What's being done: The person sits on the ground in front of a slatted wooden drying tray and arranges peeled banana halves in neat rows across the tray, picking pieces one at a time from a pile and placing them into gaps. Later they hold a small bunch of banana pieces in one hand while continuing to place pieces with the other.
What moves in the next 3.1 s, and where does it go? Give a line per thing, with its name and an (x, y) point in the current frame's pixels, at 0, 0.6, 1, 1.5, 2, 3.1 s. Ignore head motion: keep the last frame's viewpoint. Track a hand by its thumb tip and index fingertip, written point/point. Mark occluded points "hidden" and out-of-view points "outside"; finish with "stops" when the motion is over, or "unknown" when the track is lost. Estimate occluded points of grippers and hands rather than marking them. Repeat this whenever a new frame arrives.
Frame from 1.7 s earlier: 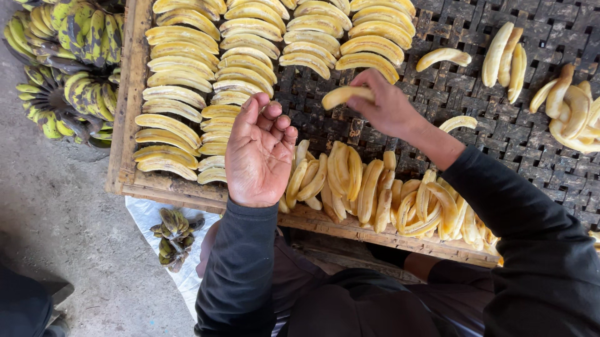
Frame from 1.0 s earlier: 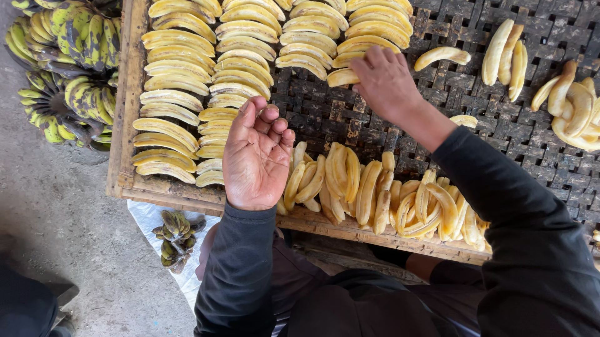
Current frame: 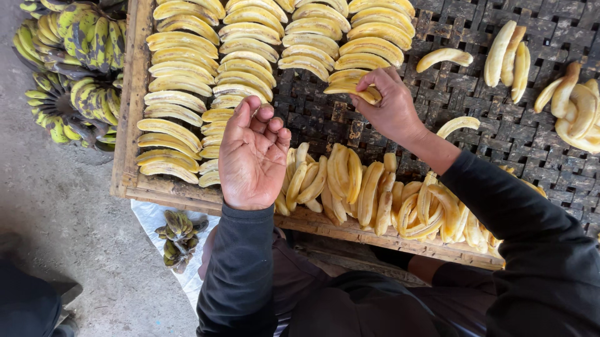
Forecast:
peeled banana half: (352, 89) (352, 89) (292, 76) (297, 78) (304, 79) (304, 79)
left hand: (239, 108)/(253, 106) (226, 106)/(239, 103) (211, 106)/(225, 105) (213, 108)/(228, 106) (218, 108)/(232, 105) (215, 108)/(229, 108)
right hand: (355, 99)/(364, 91) (364, 99)/(371, 89) (304, 84)/(312, 74) (313, 90)/(316, 80) (338, 94)/(342, 81) (384, 197)/(367, 171)

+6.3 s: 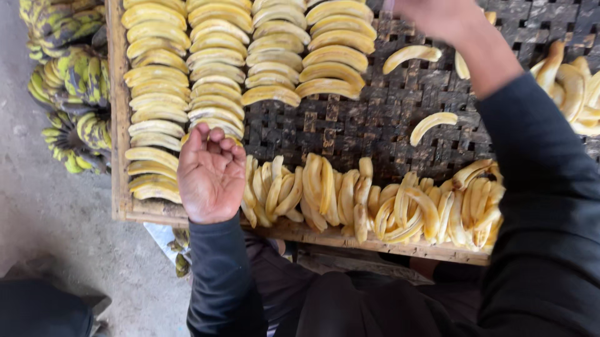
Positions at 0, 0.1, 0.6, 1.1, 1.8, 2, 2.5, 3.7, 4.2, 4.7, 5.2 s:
yellow banana half: (326, 184) (326, 184) (336, 170) outside outside outside outside hidden hidden hidden hidden
curved peeled banana with brown tip: (412, 54) (412, 54) (412, 54) (412, 54) (412, 54) (412, 54) (412, 54) (408, 57) (453, 84) (511, 119) (511, 119)
pale banana half: hidden hidden hidden hidden hidden hidden hidden (315, 177) (315, 177) (316, 165) (351, 121)
left hand: (192, 134)/(202, 134) (193, 133)/(203, 133) (195, 130)/(205, 129) (197, 135)/(207, 134) (201, 137)/(211, 136) (201, 138)/(212, 137) (203, 138)/(214, 137) (197, 128)/(209, 128) (185, 129)/(194, 128) (195, 119)/(205, 117) (185, 127)/(192, 127)

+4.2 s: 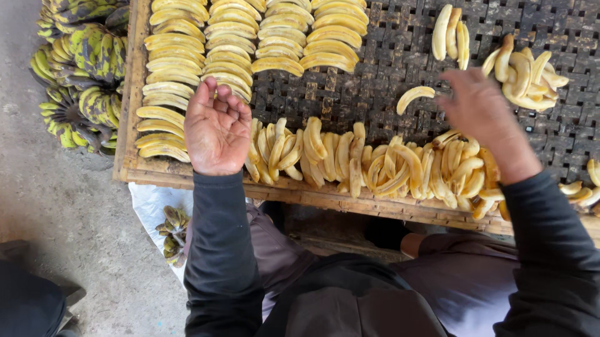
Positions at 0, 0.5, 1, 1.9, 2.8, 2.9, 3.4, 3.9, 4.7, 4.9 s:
curved peeled banana with brown tip: (429, 72) (476, 97) stops
pale banana half: (314, 139) (313, 136) (344, 102) outside (324, 79) (325, 76) (328, 76) stops
pale banana half: hidden hidden hidden hidden hidden hidden hidden (348, 59) (457, 94) (440, 111)
left hand: (202, 86)/(210, 86) (212, 78)/(221, 76) (201, 86)/(208, 87) (203, 98)/(212, 97) (207, 93)/(217, 92) (206, 93)/(215, 93) (202, 95)/(212, 92) (202, 94)/(211, 93) (185, 91)/(193, 91) (181, 92)/(188, 92)
right hand: (434, 104)/(442, 77) (313, 156)/(309, 136) (346, 106)/(344, 94) outside (328, 85)/(322, 70) (330, 82)/(324, 68) (329, 76)/(330, 64) (356, 65)/(363, 61) (461, 104)/(471, 97) (447, 118)/(453, 110)

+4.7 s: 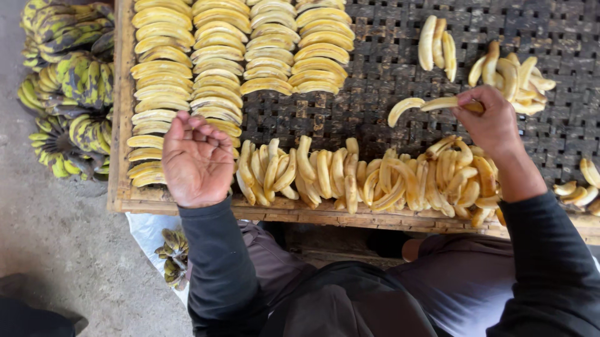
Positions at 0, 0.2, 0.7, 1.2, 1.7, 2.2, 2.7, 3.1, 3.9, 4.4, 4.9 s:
pale banana half: (448, 102) (433, 119) (423, 124) stops
peeled banana half: (305, 157) (305, 157) (305, 157) (303, 161) (302, 164) (396, 2) (380, 2) (370, 2) outside outside outside
left hand: (173, 120)/(180, 119) (168, 121)/(176, 120) (175, 118)/(183, 117) (165, 126)/(173, 123) (170, 126)/(178, 123) (183, 126)/(191, 124) (185, 130)/(194, 127) (188, 129)/(198, 127) (188, 129)/(196, 127) (191, 128)/(199, 126) (195, 123)/(204, 123)
right hand: (453, 110)/(462, 103) (440, 124)/(445, 115) (367, 162)/(363, 148) (302, 168)/(307, 152) (313, 168)/(302, 159) (406, 8)/outside unknown

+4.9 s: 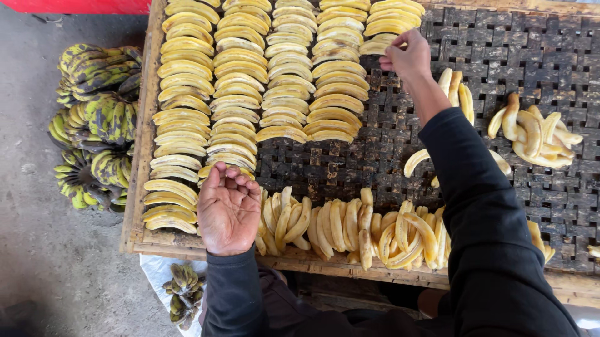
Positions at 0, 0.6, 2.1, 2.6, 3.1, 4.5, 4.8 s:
peeled banana half: (380, 48) (384, 49) (380, 62) stops
peeled banana piece: (301, 220) (301, 220) (295, 217) (366, 98) (378, 61) (384, 75) (382, 74)
left hand: (211, 170)/(220, 170) (210, 172)/(218, 172) (185, 176)/(192, 174) (194, 178)/(203, 177) (212, 175)/(221, 174) stops
right hand: (389, 47)/(394, 41) (395, 47)/(399, 38) (310, 211)/(298, 202) (366, 107)/(366, 96) (379, 65)/(374, 52) (392, 80)/(395, 75) (349, 210)/(334, 201)

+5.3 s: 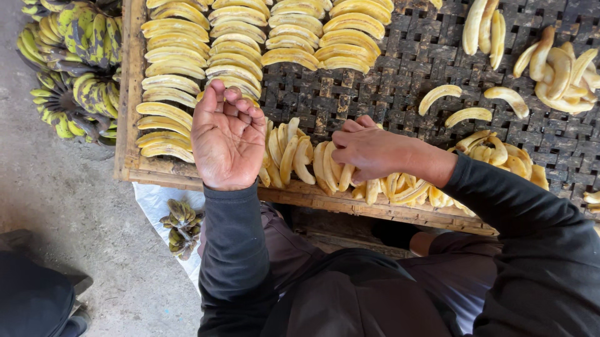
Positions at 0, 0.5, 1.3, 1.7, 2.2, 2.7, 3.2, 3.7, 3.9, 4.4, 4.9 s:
peeled banana piece: (348, 171) (395, 45) (411, 4) outside stops
peeled banana half: hidden hidden hidden hidden hidden (408, 19) (403, 16) (399, 16) (403, 15) (416, 10) (416, 10)
peeled banana piece: hidden hidden hidden hidden hidden (335, 157) (335, 157) (335, 157) (335, 157) (337, 163) (386, 64)
left hand: (207, 92)/(215, 91) (212, 97)/(223, 98) (220, 97)/(229, 98) (220, 98)/(231, 99) (224, 99)/(234, 100) (226, 97)/(237, 98) (227, 101)/(237, 102) (225, 101)/(235, 100) (220, 101)/(231, 100) (210, 91)/(220, 91) (208, 99)/(219, 98)
right hand: (359, 184)/(350, 167) (396, 64)/(395, 49) (408, 20)/(418, 1) (416, 9)/(417, 2) outside (420, 29)/(427, 28) (412, 9)/(415, 8) outside (387, 32)/(388, 37) (332, 163)/(323, 150) (394, 65)/(394, 58)

